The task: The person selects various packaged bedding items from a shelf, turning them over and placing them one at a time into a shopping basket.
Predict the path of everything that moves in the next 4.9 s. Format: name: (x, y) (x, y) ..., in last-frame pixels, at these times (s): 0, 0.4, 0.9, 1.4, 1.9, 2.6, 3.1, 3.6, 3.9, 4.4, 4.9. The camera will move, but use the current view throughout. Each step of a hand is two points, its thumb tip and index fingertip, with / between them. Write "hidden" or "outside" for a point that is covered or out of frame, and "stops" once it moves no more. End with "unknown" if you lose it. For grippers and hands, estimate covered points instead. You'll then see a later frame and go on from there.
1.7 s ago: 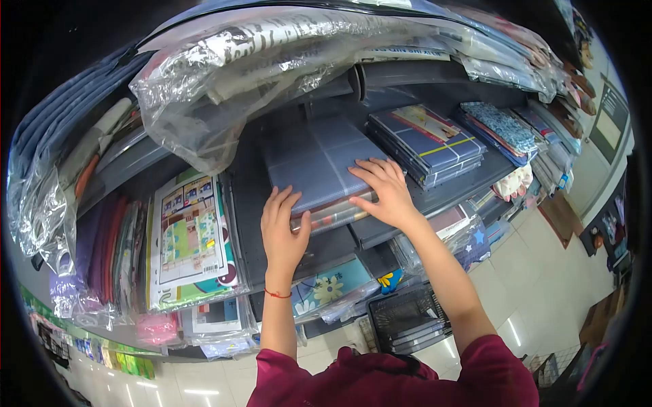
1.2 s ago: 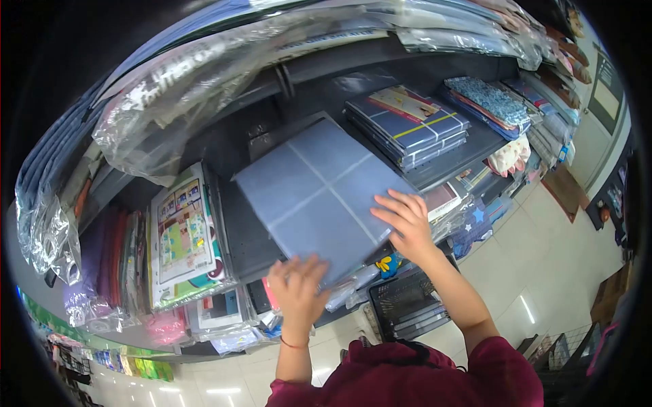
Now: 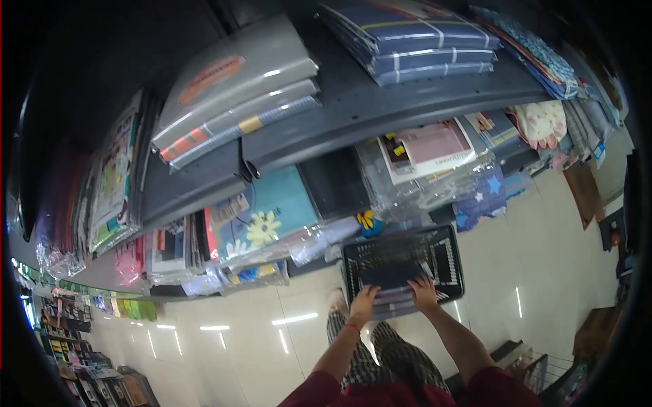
grey bedding pack with orange print: (234, 79) (234, 79) (234, 79) (213, 72) (213, 87) (422, 365) (396, 268) (399, 263) (396, 264) (389, 265) (389, 266)
left hand: (371, 300)/(379, 287) (360, 312)/(358, 299) (245, 273)/(241, 254) (170, 146)/(157, 119) (170, 166)/(159, 143) outside (363, 281)/(363, 270) (371, 273)/(369, 262) (368, 271)/(368, 263) (370, 278)/(363, 265) (278, 275)/(277, 257)
right hand: (412, 292)/(408, 280) (398, 315)/(398, 305) (368, 264)/(358, 256) (277, 64)/(284, 46) (274, 108)/(269, 63) (503, 356)/(527, 344) (426, 279)/(430, 268) (435, 261)/(432, 258) (425, 252)/(417, 256) (427, 263)/(419, 266) (411, 304)/(407, 302)

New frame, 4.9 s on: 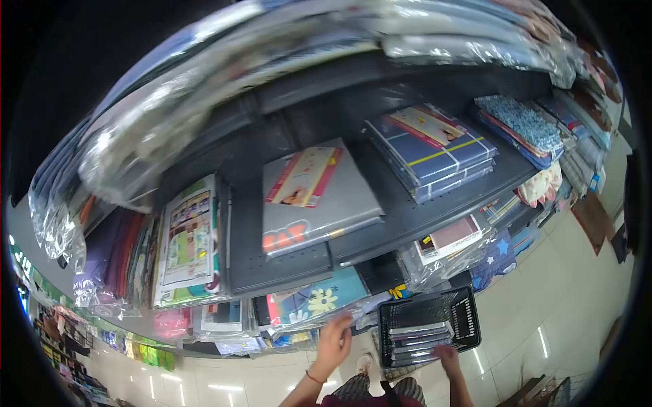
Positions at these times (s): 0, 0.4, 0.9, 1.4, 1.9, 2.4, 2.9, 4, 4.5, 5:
grey bedding pack with pink label and orange edge: (316, 195) (303, 196) (321, 232) (439, 332) (431, 326) (418, 321) stops
light blue bedding pack with tan stripes: (328, 237) (328, 237) (328, 237) (328, 237) (328, 237) (328, 237) (328, 237) (308, 219) (383, 321) (433, 325)
left hand: (348, 332)/(350, 319) (285, 247)/(276, 227) (306, 302)/(303, 295) outside (409, 343)/(413, 334) (383, 345)/(380, 335) (377, 371)/(375, 359) (283, 284)/(266, 268) outside/(339, 405) (412, 363)/(408, 348)
right hand: (438, 351)/(435, 350) (340, 238)/(339, 213) (380, 275)/(378, 256) (500, 353)/(509, 348) (459, 334)/(460, 323) (429, 340)/(427, 328) (419, 392)/(416, 385) (367, 251)/(369, 227) (459, 353)/(478, 347) (480, 346)/(490, 333)

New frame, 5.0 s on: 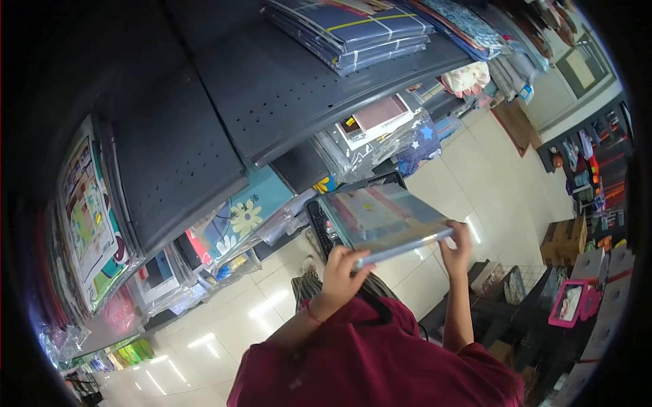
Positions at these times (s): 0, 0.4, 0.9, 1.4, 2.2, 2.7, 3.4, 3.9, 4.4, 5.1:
light blue bedding pack with tan stripes: (382, 219) (351, 209) stops
navy bedding pack with yellow stripe: (348, 18) (348, 18) (348, 18) (348, 18) (380, 67) (462, 196) (388, 207) stops
navy plaid bedding pack with white lines: (379, 51) (379, 51) (379, 51) (379, 51) (379, 51) (379, 51) (379, 51) (379, 51) (379, 51) (378, 31)
left hand: (376, 268)/(367, 252) (334, 232)/(326, 219) (369, 276)/(361, 261) (357, 131)/(362, 105) (372, 140)/(400, 118) (493, 223)/(511, 204) (413, 233)/(401, 221) (401, 252)/(397, 237) (360, 82)/(363, 60) (347, 78)/(342, 51)
right hand: (440, 236)/(448, 221) (375, 216)/(375, 199) (380, 274)/(377, 264) (433, 127)/(432, 113) (455, 111)/(454, 82) (491, 233)/(499, 223) (398, 231)/(400, 223) (397, 236)/(398, 229) (423, 74)/(430, 52) (419, 86)/(431, 60)

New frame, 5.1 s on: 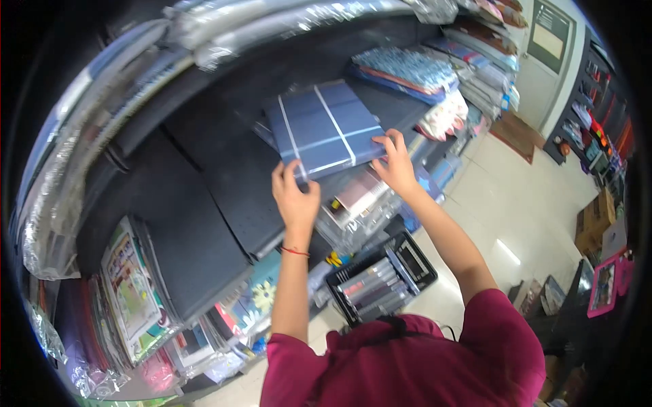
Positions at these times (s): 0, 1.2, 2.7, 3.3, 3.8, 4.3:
navy plaid bedding pack with white lines: (324, 129) (416, 264) (406, 265) stops
blue bedding pack with white grid: (343, 145) (343, 145) (313, 126) (372, 152) (457, 236) (411, 259)
left hand: (307, 180)/(296, 162) (420, 265)/(420, 247) (338, 178)/(310, 156) (360, 208)/(363, 188) (486, 255)/(481, 229) (441, 282)/(432, 263)
right hand: (373, 162)/(374, 137) (428, 289)/(431, 276) (369, 137)/(368, 119) (435, 177)/(435, 153) (482, 273)/(488, 258) (428, 278)/(430, 269)

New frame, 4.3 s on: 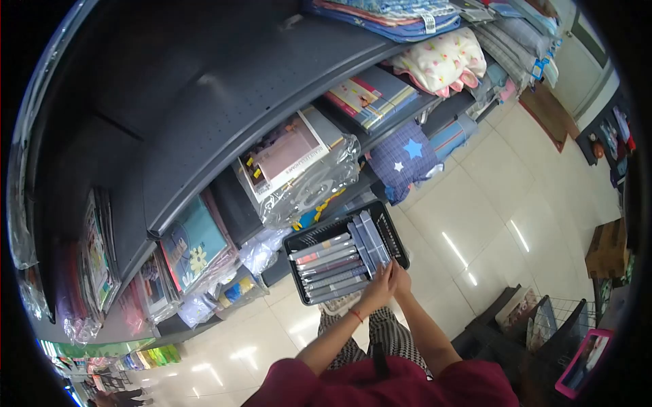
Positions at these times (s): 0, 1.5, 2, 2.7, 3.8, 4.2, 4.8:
left hand: (394, 284)/(388, 258) (309, 340)/(310, 335) (373, 311)/(372, 301) (372, 357)/(369, 360) (299, 334)/(295, 323) (302, 260)/(303, 244) (284, 255)/(284, 246)
right hand: (385, 272)/(392, 259) (425, 316)/(420, 318) (454, 326)/(452, 327) (451, 304)/(452, 306) (343, 254)/(337, 236) (346, 251)/(343, 232) (335, 243)/(336, 232)

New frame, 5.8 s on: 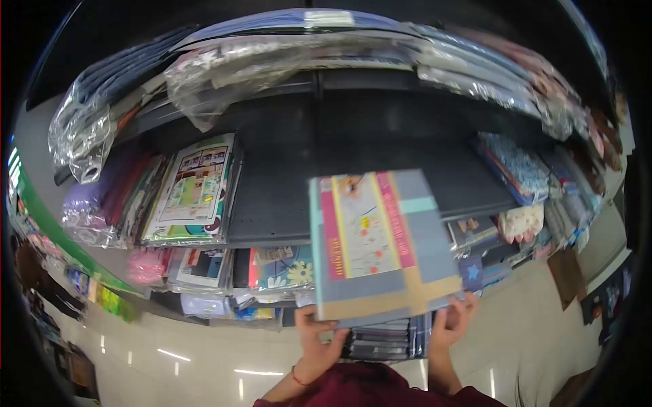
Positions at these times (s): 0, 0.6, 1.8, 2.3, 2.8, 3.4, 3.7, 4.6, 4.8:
light blue bedding pack with tan stripes: (382, 246) (327, 182) (343, 194) stops
dark grey bedding pack with blue stripe: (379, 356) (379, 356) (379, 356) (381, 353) (470, 301) (334, 178) (333, 170) (330, 181) (330, 181)
left hand: (348, 331)/(333, 322) (298, 228)/(295, 217) (352, 361)/(347, 350) (361, 359)/(355, 348) (414, 336)/(414, 320) (301, 240)/(302, 214) (302, 220)/(299, 194) (336, 365)/(333, 354) (349, 359)/(342, 350)
right hand: (437, 311)/(449, 299) (373, 221)/(373, 212) (399, 367)/(405, 359) (400, 358)/(411, 353) (515, 348)/(521, 342) (390, 214)/(396, 208) (382, 196)/(389, 193) (411, 365)/(411, 361) (393, 364)/(403, 358)

